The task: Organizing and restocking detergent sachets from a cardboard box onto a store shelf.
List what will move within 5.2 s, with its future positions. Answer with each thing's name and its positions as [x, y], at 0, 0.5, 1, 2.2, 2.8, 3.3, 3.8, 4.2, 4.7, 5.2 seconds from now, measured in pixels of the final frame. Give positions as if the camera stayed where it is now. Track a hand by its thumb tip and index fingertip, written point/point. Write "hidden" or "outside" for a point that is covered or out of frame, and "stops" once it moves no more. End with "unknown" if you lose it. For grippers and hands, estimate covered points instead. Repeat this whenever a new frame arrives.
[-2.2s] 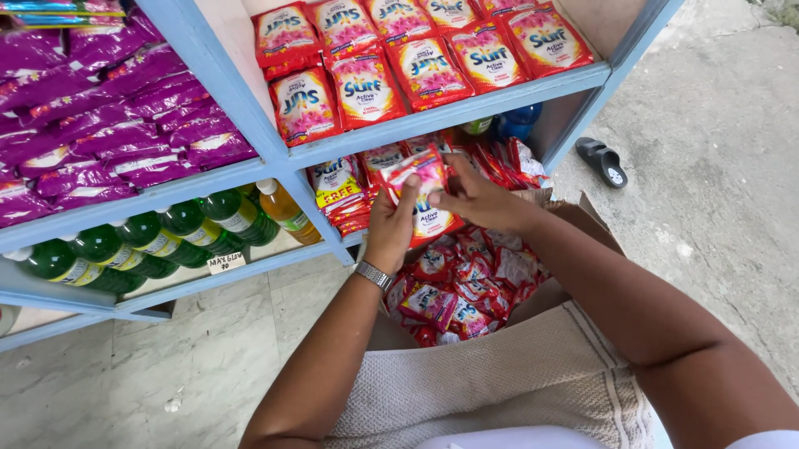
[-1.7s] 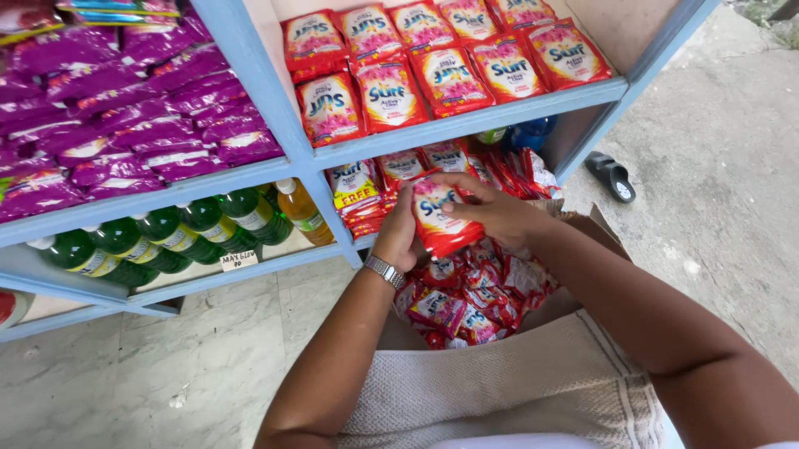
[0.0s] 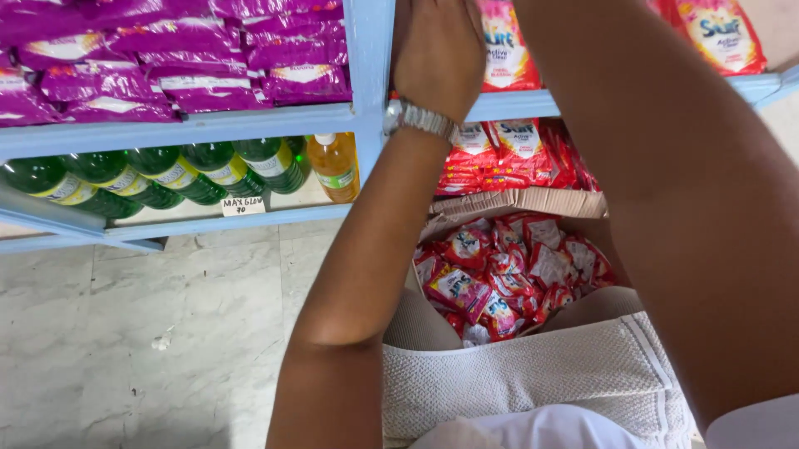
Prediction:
red Surf sachet strip: hidden hidden hidden hidden [534, 211] [517, 163] [567, 162] [588, 214] [582, 192] [570, 202]
left hand: [464, 4]/outside [473, 15]/[456, 32] unknown

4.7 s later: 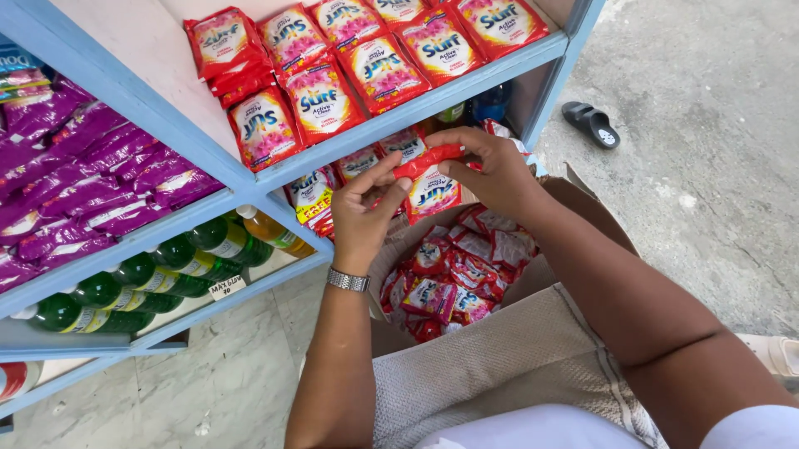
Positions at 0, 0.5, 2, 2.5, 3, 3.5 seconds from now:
red Surf sachet strip: [429, 185] [422, 196] [409, 172] [419, 184] [422, 174] [400, 131]
left hand: [407, 185]/[397, 156] [398, 182]/[397, 172] [411, 185]/[398, 165] [415, 187]/[422, 176] [417, 196]/[409, 168] [399, 169]/[367, 119]
right hand: [442, 169]/[431, 141] [436, 178]/[434, 166] [431, 183]/[426, 172] [433, 182]/[432, 152] [436, 189]/[424, 147] [421, 150]/[403, 94]

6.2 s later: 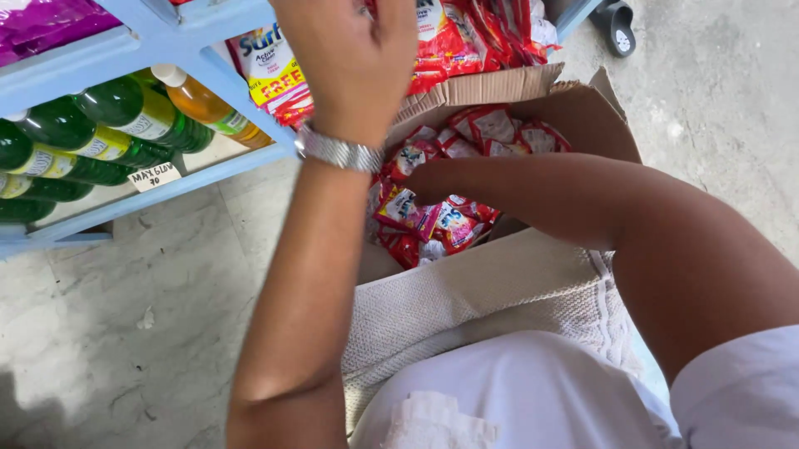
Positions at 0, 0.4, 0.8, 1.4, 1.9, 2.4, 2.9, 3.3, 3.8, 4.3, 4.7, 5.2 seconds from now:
pink Surf sachet strip with yellow FREE label: [407, 210] [412, 207] [417, 213] [442, 150] [461, 145] [442, 79] [423, 84] [438, 80] [430, 82] [480, 50] [472, 96] [424, 69]
left hand: outside [398, 41]/[416, 14] [417, 42]/[435, 22] [399, 167]/[422, 116] [466, 142]/[475, 116] [406, 58]/[418, 14] [402, 55]/[390, 45] [408, 46]/[403, 48] [379, 38]/[380, 31] [457, 156]/[466, 113] [417, 48]/[482, 73] [410, 48]/[437, 43]
right hand: [421, 205]/[410, 193] [422, 211]/[432, 202] [429, 209]/[427, 191] [445, 137]/[441, 126] [447, 100]/[423, 58] [487, 50]/outside [471, 32]/[483, 27] [487, 11]/[499, 20] [445, 72]/[428, 28] outside [499, 20]/outside [493, 162]/[455, 70]

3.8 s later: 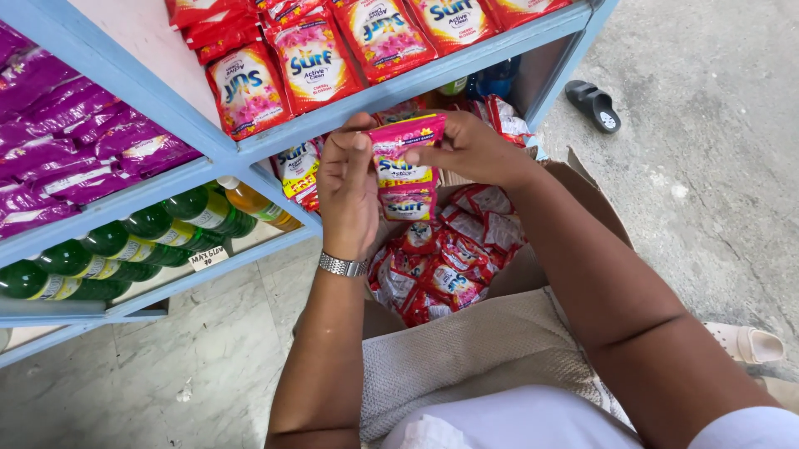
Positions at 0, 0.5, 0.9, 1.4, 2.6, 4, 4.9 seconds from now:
pink Surf sachet strip with yellow FREE label: [406, 165] [442, 138] [441, 171] [396, 157] [384, 131] outside hidden
left hand: [360, 142]/[361, 138] [435, 216]/[441, 183] [390, 144]/[446, 153] [383, 145]/[405, 139] [375, 141]/[357, 107] outside [383, 62]/[367, 15]
right hand: [409, 158]/[396, 131] [461, 81]/[450, 71] [439, 122]/[431, 103] [447, 217]/[408, 158] [411, 145]/[394, 86] outside [420, 2]/outside

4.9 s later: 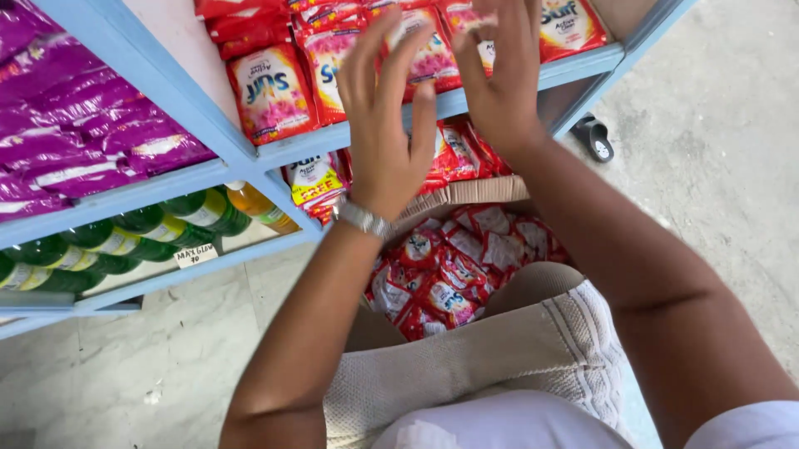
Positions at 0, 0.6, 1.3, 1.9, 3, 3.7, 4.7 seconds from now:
red Surf sachet strip: hidden hidden hidden hidden [431, 234] [424, 236] [406, 202]
left hand: [427, 84]/[421, 38] [399, 194]/[392, 171] [408, 190]/[410, 172] [457, 221]/[453, 197] [410, 237]/[410, 218] [416, 220]/[424, 211] [390, 182]/[388, 158]
right hand: [463, 28]/[476, 25] [415, 265]/[410, 256] [434, 255]/[421, 246] [440, 250]/[424, 240] [448, 200]/[452, 201] [432, 206]/[422, 200] [437, 188]/[438, 153]

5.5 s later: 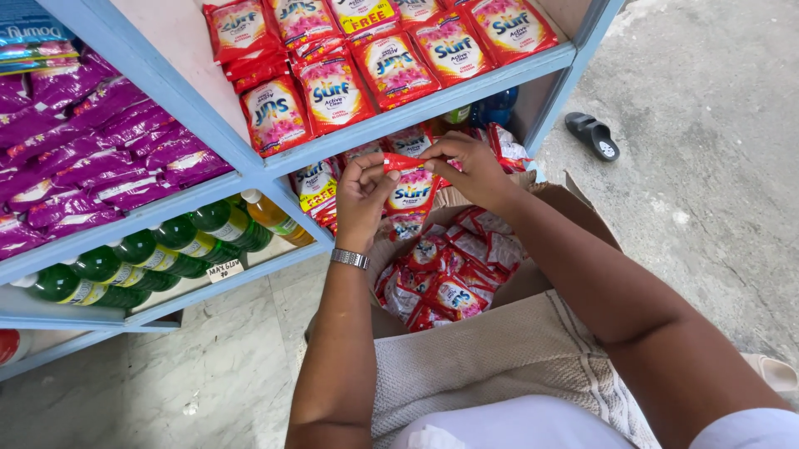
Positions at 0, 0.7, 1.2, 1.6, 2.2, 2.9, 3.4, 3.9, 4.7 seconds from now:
red Surf sachet strip: [408, 193] [424, 194] [424, 188] [458, 172] [450, 183] [417, 194] [413, 180] [416, 198] [448, 177]
left hand: [395, 174]/[385, 157] [404, 178]/[400, 174] [418, 194]/[403, 152] [435, 214]/[444, 217] [438, 206]/[449, 205] [395, 165]/[426, 170] [408, 173]/[402, 152] [387, 180]/[411, 178] [443, 198]/[436, 164]
right hand: [429, 166]/[425, 157] [426, 170]/[424, 161] [428, 166]/[412, 162] [486, 109]/[472, 106] [464, 125]/[452, 135] [421, 225]/[413, 217] [426, 163]/[421, 154] [414, 199]/[418, 159] [459, 194]/[431, 156]

